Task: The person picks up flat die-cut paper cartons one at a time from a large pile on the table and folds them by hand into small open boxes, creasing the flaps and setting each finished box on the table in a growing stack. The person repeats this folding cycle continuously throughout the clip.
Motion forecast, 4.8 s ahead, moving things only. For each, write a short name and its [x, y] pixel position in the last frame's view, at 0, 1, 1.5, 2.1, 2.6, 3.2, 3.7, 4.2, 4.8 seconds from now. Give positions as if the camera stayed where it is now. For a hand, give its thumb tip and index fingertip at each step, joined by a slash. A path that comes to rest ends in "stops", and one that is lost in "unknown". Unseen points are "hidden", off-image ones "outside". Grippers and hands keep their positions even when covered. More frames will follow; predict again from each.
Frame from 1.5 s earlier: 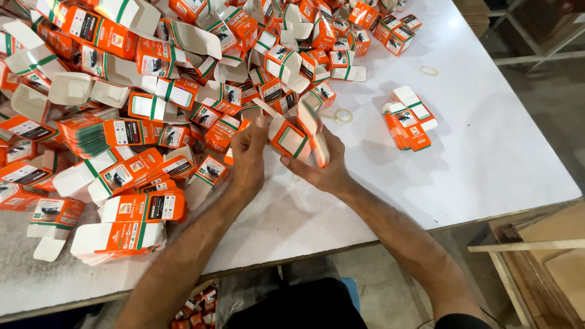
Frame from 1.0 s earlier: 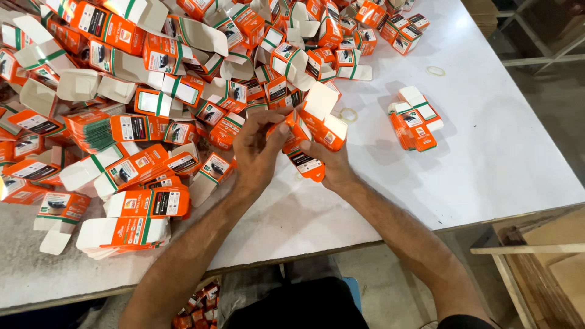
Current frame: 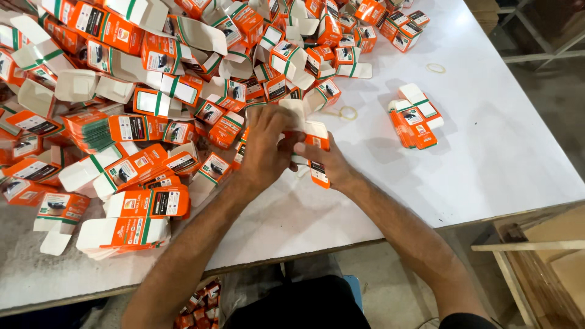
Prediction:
bunch of flat orange cartons: [318, 151] [322, 124] [326, 117] [320, 143] [320, 119] [320, 121] [325, 114] [317, 119] [319, 150]
orange and white carton: [296, 133] [295, 134] [307, 149] hidden hidden hidden hidden hidden hidden
orange and white carton: hidden hidden hidden [302, 125] [301, 145] [292, 134] [308, 146] hidden hidden
left hand: [292, 143]/[296, 125] [281, 130]/[279, 109] [289, 135]/[292, 131] [295, 138]/[301, 110] [293, 130]/[288, 105] [277, 121]/[277, 107] [284, 129]/[292, 122] [245, 109]/[214, 78] [293, 142]/[292, 133]
right hand: [301, 141]/[288, 130] [295, 152]/[298, 111] [307, 137]/[305, 109] [302, 140]/[290, 122] [301, 142]/[300, 115] [292, 147]/[297, 114] [308, 129]/[305, 112] [302, 133]/[296, 111] [302, 139]/[289, 134]

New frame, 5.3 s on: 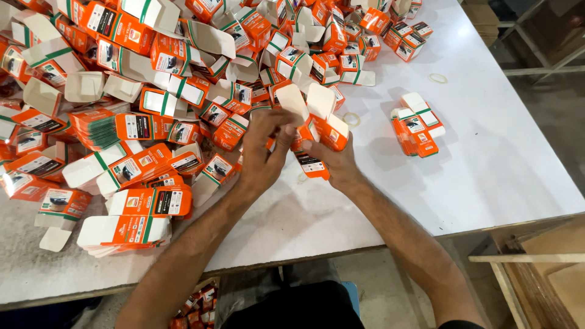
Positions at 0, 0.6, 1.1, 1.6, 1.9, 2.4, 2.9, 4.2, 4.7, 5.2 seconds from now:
bunch of flat orange cartons: [328, 121] [325, 121] [318, 132] [319, 152] [326, 146] [324, 121] [325, 121] [321, 158] [329, 121] [322, 123]
orange and white carton: [303, 139] [304, 151] [305, 140] hidden hidden hidden hidden hidden hidden hidden
orange and white carton: hidden hidden hidden [301, 126] [302, 130] [300, 137] [300, 148] hidden hidden hidden
orange and white carton: hidden hidden hidden hidden hidden hidden hidden [299, 136] [304, 138] [301, 153]
left hand: [290, 132]/[291, 126] [293, 135]/[292, 124] [306, 140]/[291, 136] [297, 140]/[298, 116] [286, 134]/[280, 131] [288, 132]/[286, 121] [283, 127]/[287, 120] [292, 143]/[292, 133] [282, 131]/[288, 124] [284, 128]/[291, 119]
right hand: [304, 146]/[301, 122] [305, 143]/[302, 120] [297, 149]/[308, 115] [310, 138]/[293, 130] [314, 137]/[296, 128] [300, 144]/[300, 122] [299, 145]/[300, 118] [310, 137]/[291, 135] [304, 142]/[304, 121] [298, 147]/[297, 123]

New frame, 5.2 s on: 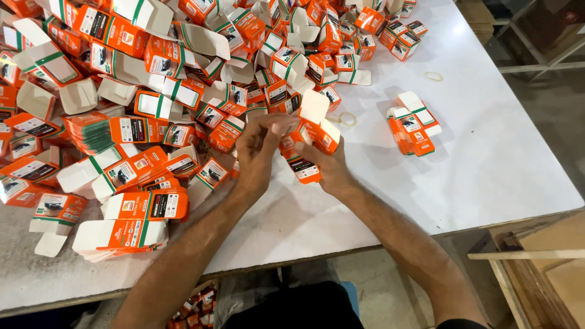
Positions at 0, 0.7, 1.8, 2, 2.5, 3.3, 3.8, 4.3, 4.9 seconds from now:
bunch of flat orange cartons: [319, 123] [312, 140] hidden hidden hidden hidden hidden hidden hidden
stack of flat orange cartons: [412, 124] [412, 124] [412, 124] [412, 124] [412, 124] [412, 124] [356, 105] [317, 130] [308, 119]
orange and white carton: [299, 154] [296, 142] hidden hidden hidden hidden hidden hidden hidden
orange and white carton: hidden hidden [303, 138] [298, 140] [300, 151] hidden hidden hidden hidden
left hand: [282, 129]/[288, 120] [292, 137]/[281, 134] [284, 133]/[287, 126] [281, 128]/[287, 139] [287, 133]/[287, 125] [211, 95]/[173, 73] [292, 131]/[283, 114] [320, 166]/[302, 108] [296, 144]/[289, 124]
right hand: [296, 148]/[294, 123] [287, 159]/[307, 113] [302, 141]/[301, 114] [288, 154]/[299, 117] [300, 141]/[295, 118] [336, 117]/[383, 67] [362, 96]/[353, 90] [320, 145]/[308, 109] [303, 141]/[316, 104]

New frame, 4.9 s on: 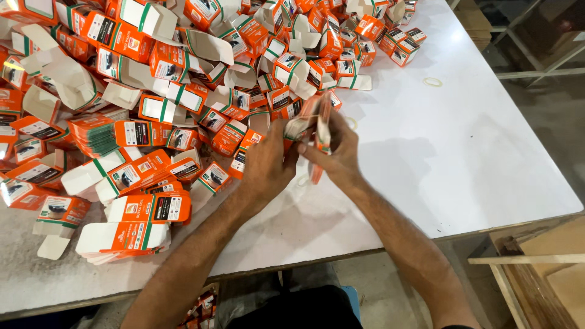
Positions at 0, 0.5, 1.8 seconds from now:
stack of flat orange cartons: [309, 123] [298, 118] [321, 121]
small stack of flat orange cartons: [323, 142] [353, 120] [378, 137]
left hand: [297, 148]/[289, 128] [292, 137]/[282, 120] [304, 174]/[320, 153]
right hand: [304, 145]/[317, 108] [356, 104]/[347, 107] [312, 148]/[307, 129]

